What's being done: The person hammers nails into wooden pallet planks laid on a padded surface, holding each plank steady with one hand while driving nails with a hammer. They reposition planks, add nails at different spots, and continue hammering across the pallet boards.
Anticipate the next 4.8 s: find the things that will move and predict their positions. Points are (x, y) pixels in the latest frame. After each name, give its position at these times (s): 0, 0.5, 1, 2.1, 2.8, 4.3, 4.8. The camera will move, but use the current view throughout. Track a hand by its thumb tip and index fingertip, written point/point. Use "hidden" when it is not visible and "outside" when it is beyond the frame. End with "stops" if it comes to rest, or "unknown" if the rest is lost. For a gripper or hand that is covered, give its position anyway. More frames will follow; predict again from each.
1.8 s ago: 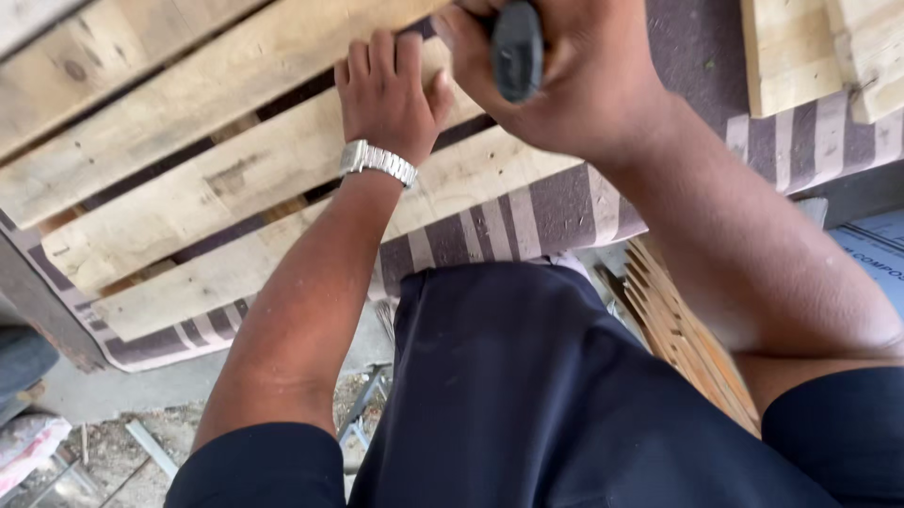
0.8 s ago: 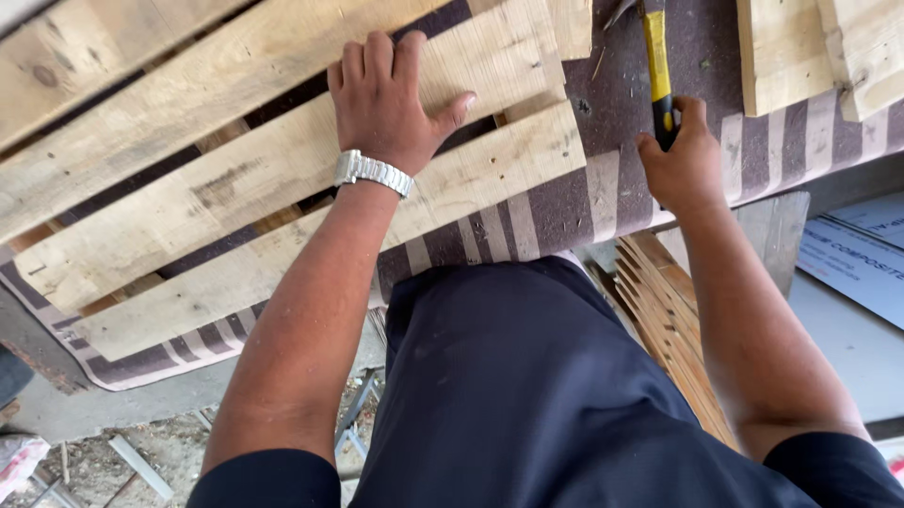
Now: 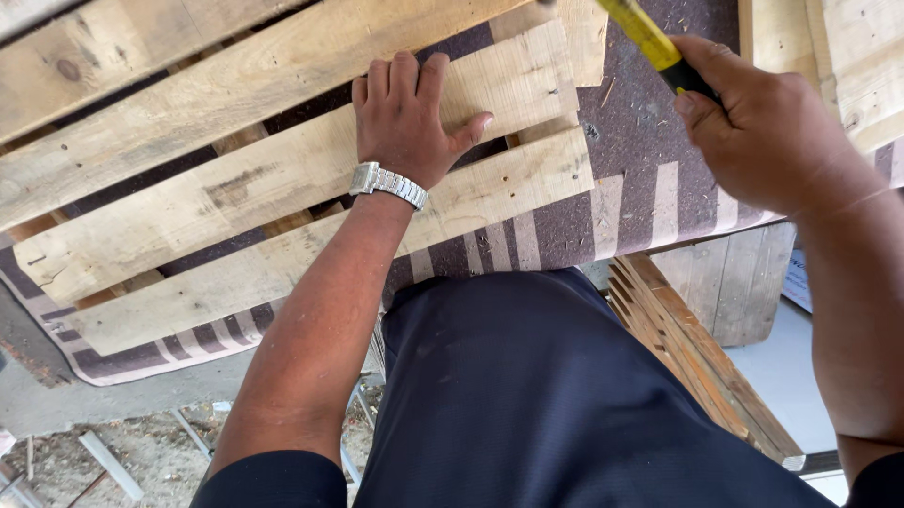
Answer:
claw hammer with yellow and black handle: (653, 45) (658, 51) (673, 113) (657, 123) (667, 129) hidden (544, 103)
pale wooden plank with dark smudge: (299, 167) (297, 170) (312, 168) (307, 172) (309, 169) (314, 188) (301, 194)
left hand: (486, 120)/(436, 63) (481, 149)/(435, 61) (472, 153)/(438, 66) (478, 154)/(440, 69) (484, 155)/(442, 67) (501, 170)/(457, 60) (488, 148)/(450, 93)
right hand: (686, 104)/(679, 49) (688, 107)/(682, 42) (696, 172)/(693, 120) (684, 188)/(683, 137) (683, 191)/(691, 138) outside (605, 234)/(622, 224)

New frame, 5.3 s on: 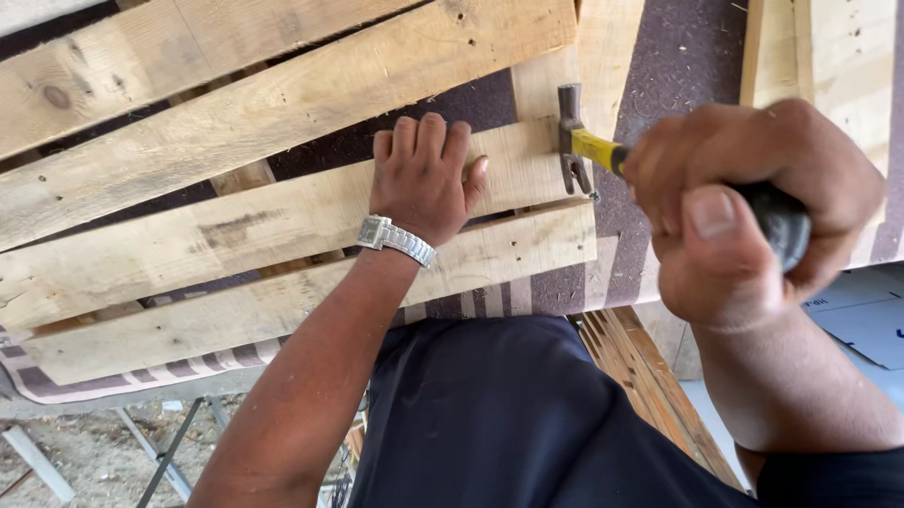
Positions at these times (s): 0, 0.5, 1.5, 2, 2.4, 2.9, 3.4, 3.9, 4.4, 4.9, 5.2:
claw hammer with yellow and black handle: (607, 152) (645, 135) (639, 123) (642, 173) (656, 188) (675, 207) (759, 120) (640, 168) (664, 166) (632, 194) (649, 191)
pale wooden plank with dark smudge: (297, 216) (297, 218) (293, 217) (296, 198) (291, 187) (286, 188) (292, 183) (296, 185) (297, 190) stops
left hand: (478, 164)/(457, 135) (474, 171)/(463, 126) (458, 183)/(454, 139) (471, 160)/(454, 120) (463, 152)/(449, 116) (469, 144)/(452, 114) (487, 195)/(461, 113) (475, 189)/(457, 113) (481, 196)/(459, 114) (489, 197)/(465, 117) (491, 201)/(464, 116)
right hand: (760, 181)/(724, 173) (744, 137)/(699, 153) (689, 88)/(672, 107) (651, 131)/(645, 150) unknown

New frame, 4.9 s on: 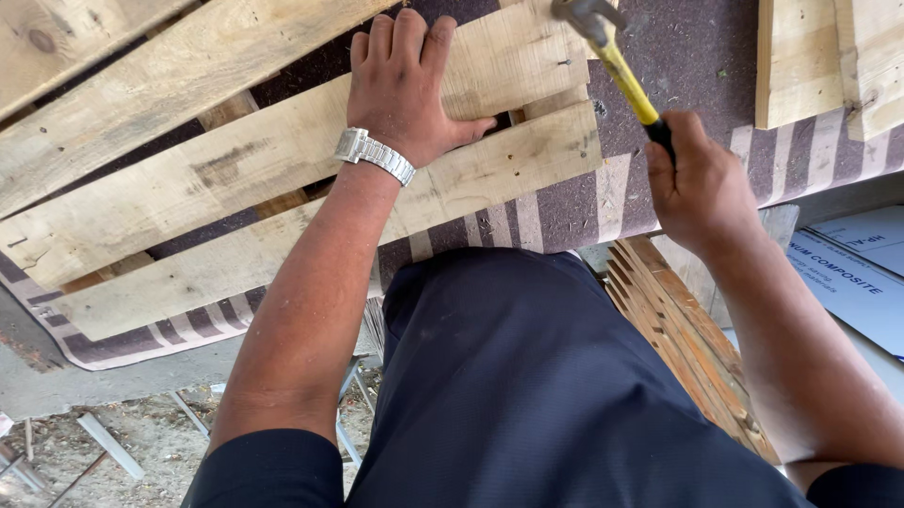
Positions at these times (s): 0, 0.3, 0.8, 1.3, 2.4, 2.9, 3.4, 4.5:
claw hammer with yellow and black handle: (636, 93) (654, 85) (643, 88) (671, 154) (214, 137) outside hidden (505, 274)
pale wooden plank with dark smudge: (297, 144) (292, 147) (295, 146) (330, 116) (271, 104) (280, 93) (267, 114) (277, 164)
left hand: (483, 122)/(444, 26) (485, 125)/(443, 25) (453, 55)/(440, 29) (40, 230)/(22, 215) (44, 220)/(69, 205) (48, 214)/(99, 204) (59, 213)/(106, 214) (22, 211)/(28, 198)
right hand: (661, 142)/(667, 134) (663, 136)/(673, 130) (658, 143)/(668, 140) (628, 124)/(635, 126) (229, 127)/(217, 113) outside unknown

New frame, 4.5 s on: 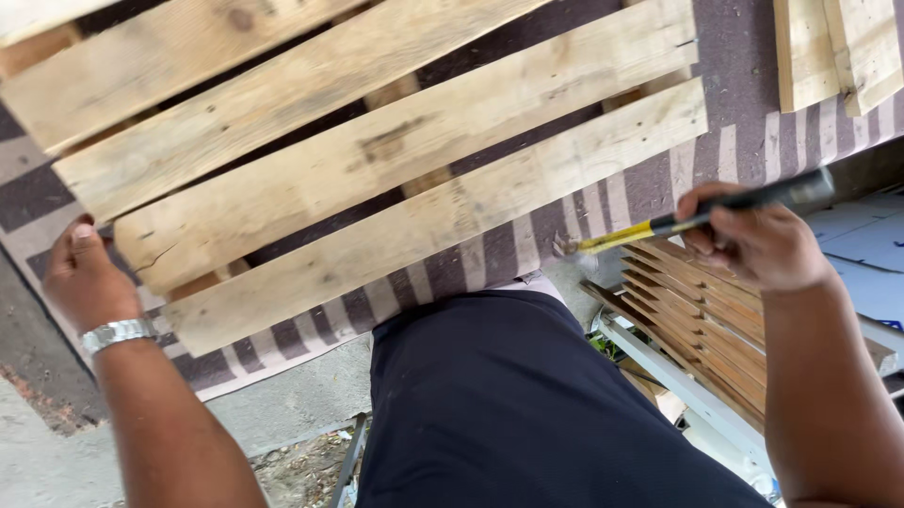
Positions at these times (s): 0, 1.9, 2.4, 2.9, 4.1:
claw hammer with yellow and black handle: (643, 230) (615, 196) stops
tan wooden plank with nail holes: (325, 73) (349, 90) (346, 86) (368, 50) (374, 52)
brownish wooden plank with round knot: (198, 42) (198, 42) (198, 42) (198, 42) (353, 4)
left hand: (83, 229)/(86, 218) (99, 222)/(76, 215) (101, 222)/(80, 214) (27, 170)/(19, 167) (27, 148)/(11, 143)

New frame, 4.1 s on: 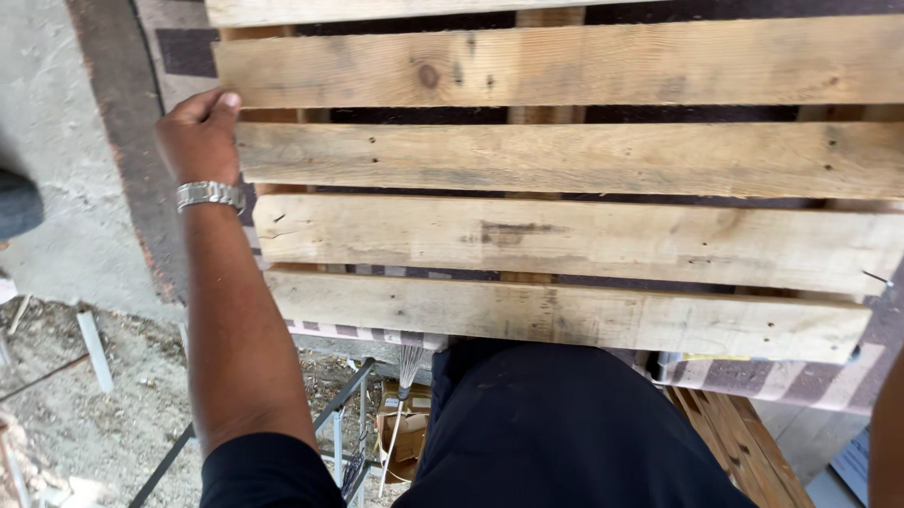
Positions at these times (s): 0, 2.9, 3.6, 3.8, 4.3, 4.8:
claw hammer with yellow and black handle: (713, 358) (713, 358) (706, 379) (677, 386) (677, 454) outside
brownish wooden plank with round knot: (558, 66) (430, 12) stops
left hand: (234, 96)/(224, 86) (247, 337)/(250, 340) (402, 368)/(414, 351) (388, 368)/(402, 361) (433, 367)/(439, 373) (748, 213)/(753, 213)

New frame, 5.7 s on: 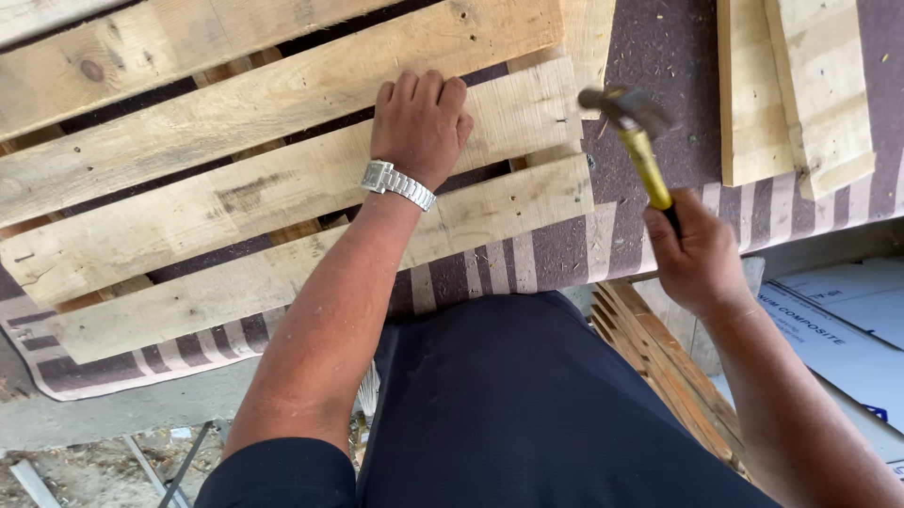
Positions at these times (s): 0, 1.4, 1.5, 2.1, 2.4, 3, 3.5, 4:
claw hammer with yellow and black handle: (648, 172) (646, 177) (659, 174) (647, 136) (640, 105) (642, 86) (633, 91) (638, 81)
small metal nail: hidden hidden (443, 78) (490, 19) (523, 17) (537, 24) stops
left hand: (458, 111)/(452, 95) (446, 103)/(444, 86) (445, 81)/(444, 76) (510, 18)/(501, 9) (531, 15)/(527, 9) (539, 26)/(531, 20) (539, 29)/(530, 22) (496, 81)/outside
right hand: (652, 212)/(657, 216) (640, 219)/(645, 231) (645, 216)/(645, 228) (637, 180)/(635, 195) (633, 152)/(635, 164) (633, 124)/(643, 137) (632, 141)/(644, 150) (639, 135)/(647, 149)

